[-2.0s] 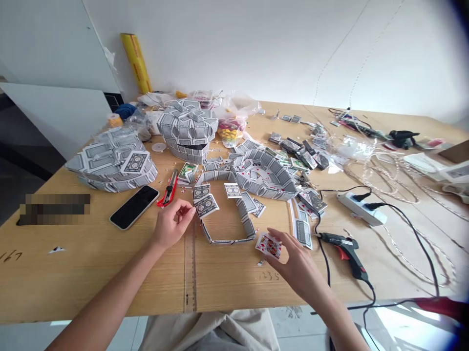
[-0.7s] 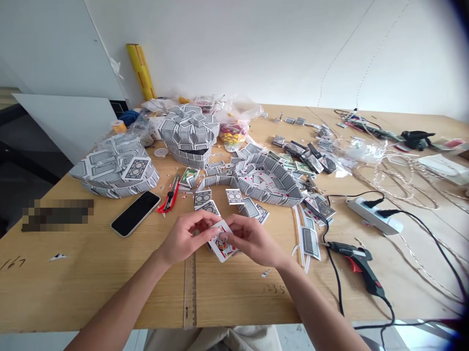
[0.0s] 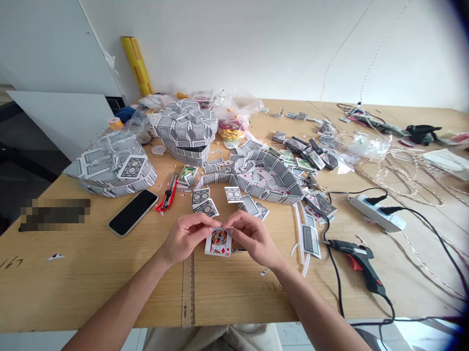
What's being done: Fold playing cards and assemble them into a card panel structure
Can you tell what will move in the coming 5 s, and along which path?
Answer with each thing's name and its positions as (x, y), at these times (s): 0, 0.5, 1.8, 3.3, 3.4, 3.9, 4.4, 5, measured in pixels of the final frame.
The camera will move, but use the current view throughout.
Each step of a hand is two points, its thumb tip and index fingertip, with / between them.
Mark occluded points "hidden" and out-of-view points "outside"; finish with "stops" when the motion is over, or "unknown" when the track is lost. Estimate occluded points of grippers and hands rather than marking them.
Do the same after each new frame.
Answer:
playing card: (218, 242) (226, 216) (230, 228) (264, 215) (263, 215) (259, 215) (259, 216) (256, 216)
left hand: (215, 228)/(219, 229) (217, 230)/(214, 206) (219, 233)/(221, 221) (244, 219)/(249, 208) (243, 219)/(249, 209) stops
right hand: (227, 228)/(227, 230) (228, 223)/(226, 218) (230, 242)/(229, 228) (255, 204)/(253, 206) (254, 206)/(253, 207) (250, 209)/(248, 211) stops

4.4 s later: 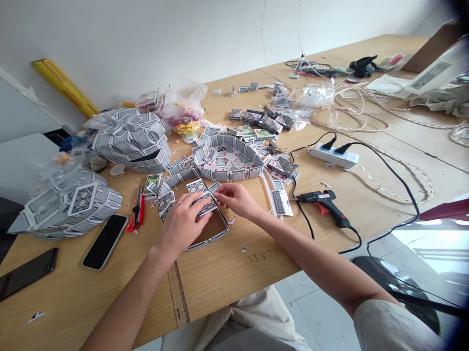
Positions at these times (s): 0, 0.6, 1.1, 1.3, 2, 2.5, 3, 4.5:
playing card: (207, 204) (206, 205) (206, 205) (206, 205) (206, 205) (200, 206) (186, 207) (186, 207)
left hand: (208, 210)/(212, 200) (207, 211)/(213, 199) (207, 211)/(210, 199) (207, 211)/(211, 199) (207, 213)/(209, 198) (164, 224)/(159, 213) (171, 231)/(167, 212) (89, 215)/(89, 206)
right hand: (211, 195)/(215, 199) (212, 197)/(214, 200) (213, 200)/(214, 199) (215, 200)/(213, 200) (212, 201)/(213, 200) (207, 202)/(212, 203) (214, 238)/(210, 233) (198, 281)/(188, 289)

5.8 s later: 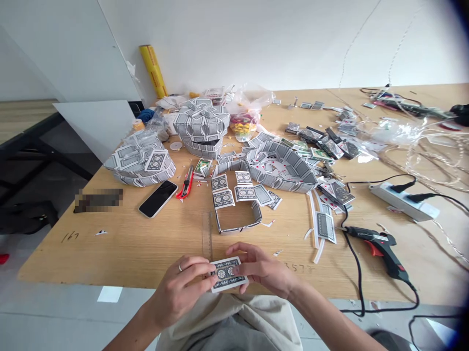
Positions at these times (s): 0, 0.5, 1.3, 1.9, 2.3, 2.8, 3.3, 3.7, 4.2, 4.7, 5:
playing card: (228, 274) (231, 258) (223, 257) (223, 256) (223, 256) (224, 256) (223, 257) (225, 256) (212, 258) stops
left hand: (206, 277)/(221, 278) (213, 288)/(214, 249) (217, 291)/(215, 254) (218, 293)/(217, 254) (218, 292)/(216, 255) (216, 288)/(218, 256) stops
right hand: (234, 274)/(227, 256) (233, 258)/(229, 250) (222, 257)/(216, 249) (222, 257)/(216, 250) (222, 257)/(216, 250) (223, 257)/(216, 250) (223, 257)/(217, 251) (224, 256)/(220, 241) (226, 257)/(215, 254) (225, 250)/(215, 250) (223, 248)/(217, 246)

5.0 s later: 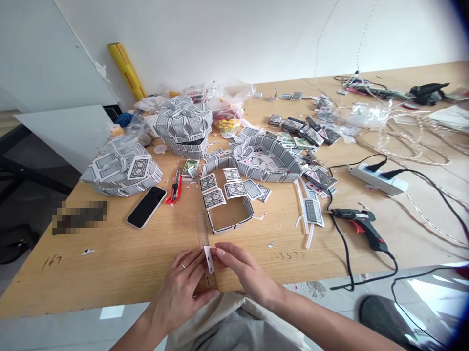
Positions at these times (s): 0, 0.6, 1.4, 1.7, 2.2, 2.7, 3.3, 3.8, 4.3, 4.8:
playing card: (209, 259) (211, 259) (214, 257) (214, 257) (214, 257) (214, 257) (211, 257) (193, 239) (178, 226) (178, 226)
playing card: (139, 167) (139, 167) (139, 167) (139, 166) (152, 175) (251, 265) (240, 260) (235, 257) (225, 255) (222, 254)
left hand: (215, 286)/(216, 259) (216, 287)/(214, 259) (137, 185)/(141, 177) (140, 180)/(144, 178) (138, 195)/(143, 196) (213, 281)/(213, 275) (220, 264)/(212, 241) (201, 248)/(192, 230) (207, 278)/(213, 251) (216, 288)/(214, 253)
right hand: (218, 249)/(213, 247) (222, 279)/(216, 272) (224, 282)/(218, 242) (228, 279)/(223, 252) (236, 270)/(231, 264) (246, 259)/(245, 247) (238, 255)/(234, 250) (233, 256)/(228, 247) (224, 255)/(219, 246) (222, 253)/(220, 247)

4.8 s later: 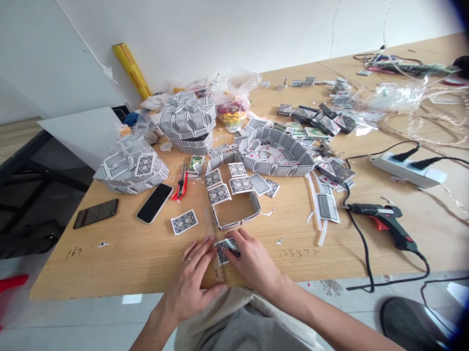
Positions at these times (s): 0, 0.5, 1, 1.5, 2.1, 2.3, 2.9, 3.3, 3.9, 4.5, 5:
playing card: (228, 250) (229, 250) (228, 250) (228, 250) (228, 250) (228, 249) (219, 254) (217, 254) (225, 252) stops
left hand: (222, 282)/(220, 249) (223, 281)/(220, 249) (223, 281)/(221, 249) (223, 281)/(221, 248) (221, 273)/(222, 251) (220, 273)/(223, 256) (221, 274)/(224, 255) (222, 277)/(223, 256) (222, 277)/(220, 257) (207, 260)/(208, 240) (144, 177)/(148, 172)
right hand: (228, 249)/(225, 242) (228, 249)/(226, 243) (227, 248)/(225, 243) (227, 248)/(225, 243) (228, 249)/(226, 243) (228, 250)/(224, 238) (228, 244)/(218, 246) (232, 254)/(222, 255) (231, 268)/(225, 267) (234, 274)/(225, 235) (247, 281)/(237, 245)

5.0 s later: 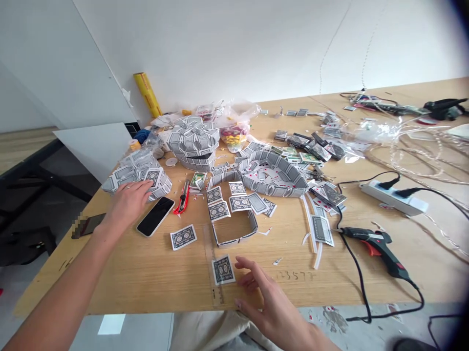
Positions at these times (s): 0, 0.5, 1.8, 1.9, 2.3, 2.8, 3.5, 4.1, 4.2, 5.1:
playing card: (223, 270) (223, 270) (289, 237) stops
playing card: (152, 177) (124, 174) (246, 294) (242, 287) (236, 272) (226, 274) (226, 273) (226, 273) (226, 273) (220, 273)
left hand: (150, 190)/(154, 185) (128, 178)/(132, 177) (224, 295)/(236, 302) (219, 287)/(227, 280) (227, 307)/(221, 273) (225, 308)/(217, 276) (226, 308)/(220, 275) (225, 308)/(221, 276) (225, 309)/(220, 280) (226, 309)/(220, 282)
right hand: (243, 303)/(235, 263) (231, 289)/(223, 252) (236, 292)/(237, 275) (233, 283)/(235, 275) (233, 271)/(229, 263) (224, 271)/(219, 267) (225, 271)/(219, 265) (224, 271)/(219, 266) (224, 271)/(219, 266) (227, 267)/(221, 263)

